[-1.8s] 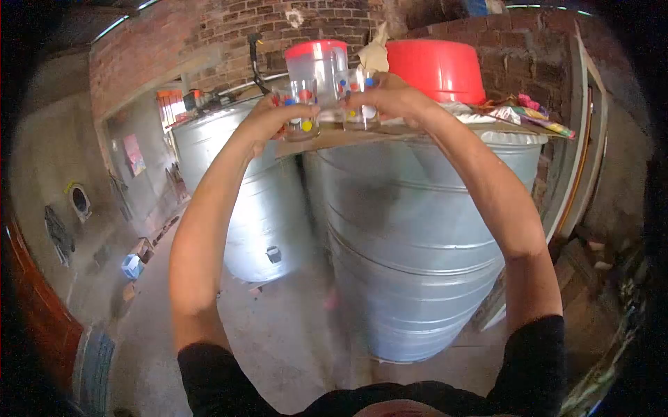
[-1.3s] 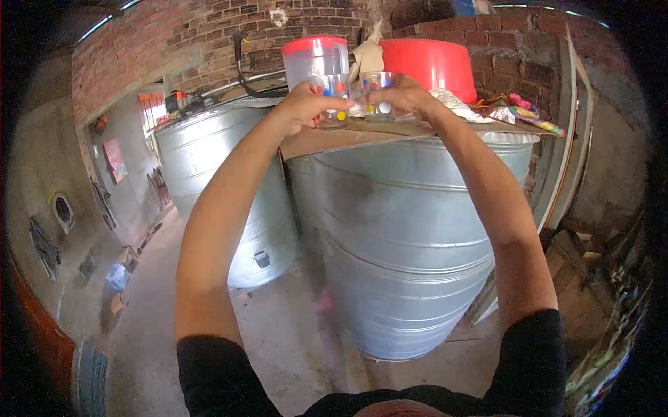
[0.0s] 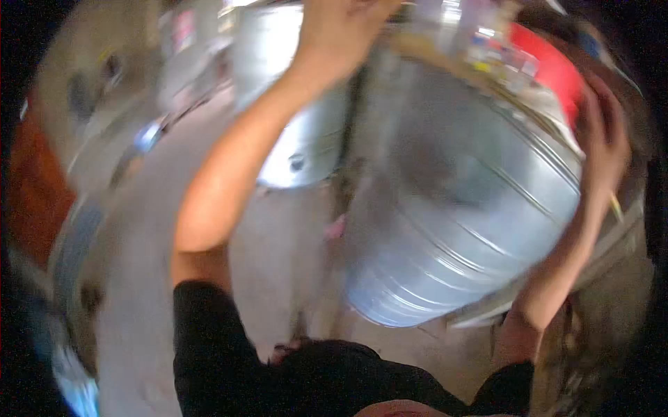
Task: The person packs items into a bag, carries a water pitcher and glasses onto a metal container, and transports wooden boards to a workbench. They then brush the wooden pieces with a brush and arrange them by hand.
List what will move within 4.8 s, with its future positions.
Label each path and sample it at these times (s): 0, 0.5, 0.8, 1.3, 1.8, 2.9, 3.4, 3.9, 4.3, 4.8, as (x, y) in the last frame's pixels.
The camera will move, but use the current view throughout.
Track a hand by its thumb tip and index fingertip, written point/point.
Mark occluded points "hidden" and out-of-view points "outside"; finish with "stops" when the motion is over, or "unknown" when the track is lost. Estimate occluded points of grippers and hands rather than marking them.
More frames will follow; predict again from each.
left hand: outside (173, 396)/(170, 391) unknown
right hand: (590, 95)/(590, 80) (285, 321)/(283, 323) outside/(155, 408) unknown

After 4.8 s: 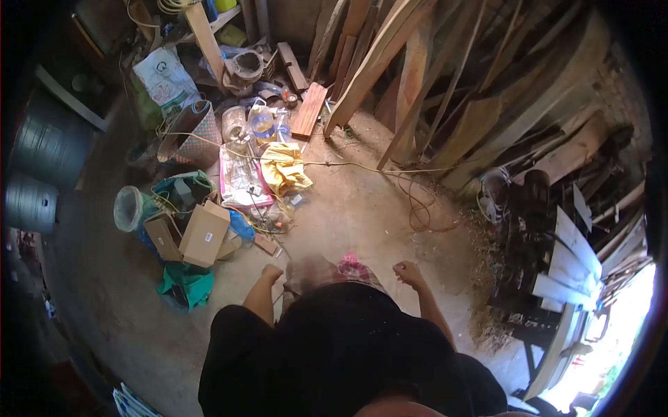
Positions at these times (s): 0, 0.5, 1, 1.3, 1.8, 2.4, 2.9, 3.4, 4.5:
short reddish-brown wooden board: (309, 109) (309, 109) (309, 109) (309, 109) (310, 112) (301, 103) (294, 87) (282, 98) (283, 218)
left hand: (284, 272)/(278, 271) (278, 222)/(277, 224) (301, 126)/(300, 128) (333, 104)/(324, 106) (326, 96)/(323, 97) (326, 96)/(324, 97) (332, 111)/(331, 114) (293, 111)/(285, 119) (273, 254)/(267, 271)
right hand: (393, 268)/(394, 269) (368, 174)/(372, 177) (317, 106)/(319, 111) (312, 95)/(315, 103) (316, 94)/(321, 100) (305, 87)/(314, 88) (296, 84)/(301, 78) (294, 75)/(295, 69) (299, 178)/(293, 193)

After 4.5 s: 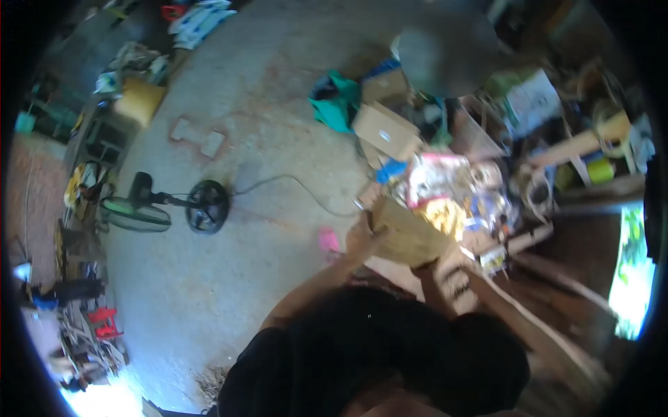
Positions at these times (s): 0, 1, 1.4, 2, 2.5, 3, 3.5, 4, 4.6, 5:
short reddish-brown wooden board: (409, 234) (237, 97) (208, 75) (121, 99) (84, 105) (88, 115) (88, 116) hidden hidden hidden
left hand: (390, 229)/(369, 216) (190, 89)/(198, 97) (174, 73)/(180, 77) (108, 101)/(109, 103) (79, 107)/(81, 106) (85, 118)/(88, 118) (97, 107)/(102, 111) (140, 73)/(144, 77) (194, 66)/(193, 69) (251, 62)/(252, 64)
right hand: (440, 251)/(427, 242) (280, 77)/(278, 84) (236, 56)/(236, 61) (193, 98)/(195, 97) (165, 83)/(168, 83) (140, 102)/(139, 104) (135, 119)/(138, 120) (161, 115)/(159, 119) (169, 120)/(169, 125) (181, 140)/(181, 147)

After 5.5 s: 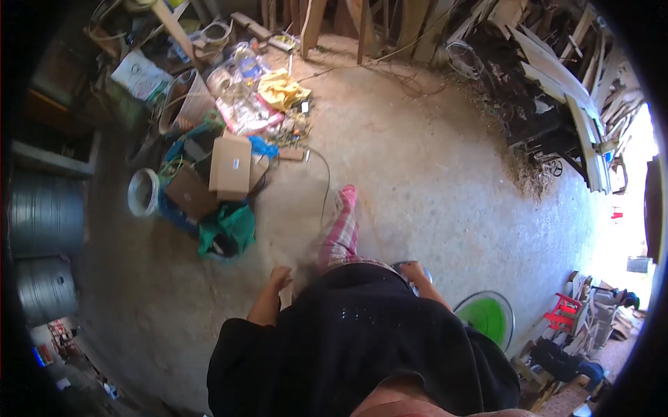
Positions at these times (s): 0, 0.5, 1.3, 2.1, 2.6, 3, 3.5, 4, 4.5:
long yellow board with wavy edge: (590, 149) (590, 149) (590, 149) (590, 149) (573, 152) (579, 136) (498, 59) (417, 113) (320, 244)
left hand: (289, 268)/(289, 268) (325, 137)/(324, 139) (429, 88)/(425, 92) (487, 76)/(484, 78) (485, 106)/(482, 111) (501, 103)/(498, 103) (471, 112)/(467, 115) (414, 179)/(405, 174) (351, 298)/(352, 293)
right hand: (400, 267)/(403, 270) (447, 149)/(447, 156) (512, 131)/(512, 135) (585, 139)/(580, 136) (587, 141)/(585, 139) (590, 131)/(588, 128) (546, 70)/(542, 69) (432, 77)/(431, 81) (294, 206)/(304, 207)

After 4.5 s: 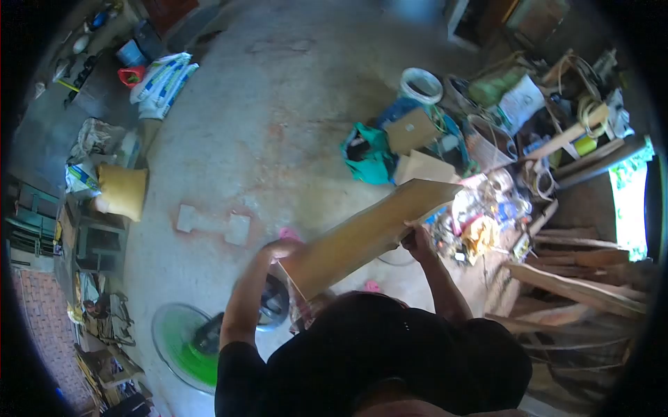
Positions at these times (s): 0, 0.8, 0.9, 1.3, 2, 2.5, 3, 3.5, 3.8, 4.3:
long yellow board with wavy edge: (365, 235) (166, 128) (147, 124) (93, 163) (59, 220) (60, 219) hidden hidden hidden hidden
left hand: (304, 247)/(307, 249) (142, 163)/(147, 171) (131, 161)/(135, 171) (89, 191)/(92, 197) (63, 238)/(66, 244) (78, 218)/(78, 223) (70, 198)/(73, 195) (110, 214)/(115, 210) (140, 255)/(145, 252) (154, 370)/(159, 370)
right hand: (410, 221)/(406, 229) (177, 114)/(180, 117) (156, 114)/(157, 117) (139, 132)/(142, 133) (122, 195)/(126, 196) (132, 226)/(135, 229) (82, 310)/(85, 308) unknown

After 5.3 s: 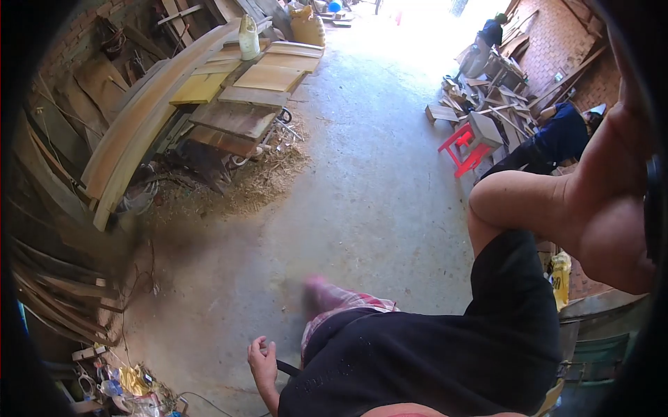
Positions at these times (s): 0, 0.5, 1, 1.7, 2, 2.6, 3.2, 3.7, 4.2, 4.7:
cut plastic glue bottle: (248, 40) (248, 40) (248, 40) (248, 40) (248, 40) (248, 40) (248, 40) (219, 34) (99, 105) (81, 108)
left hand: (272, 344)/(263, 338) (204, 266)/(198, 263) (186, 268)/(187, 266) (128, 233)/(129, 234) (128, 214)/(127, 217) (127, 203)/(126, 207) (131, 211)/(130, 215) (132, 209)/(131, 216) (135, 224)/(135, 231) (135, 232)/(134, 239)

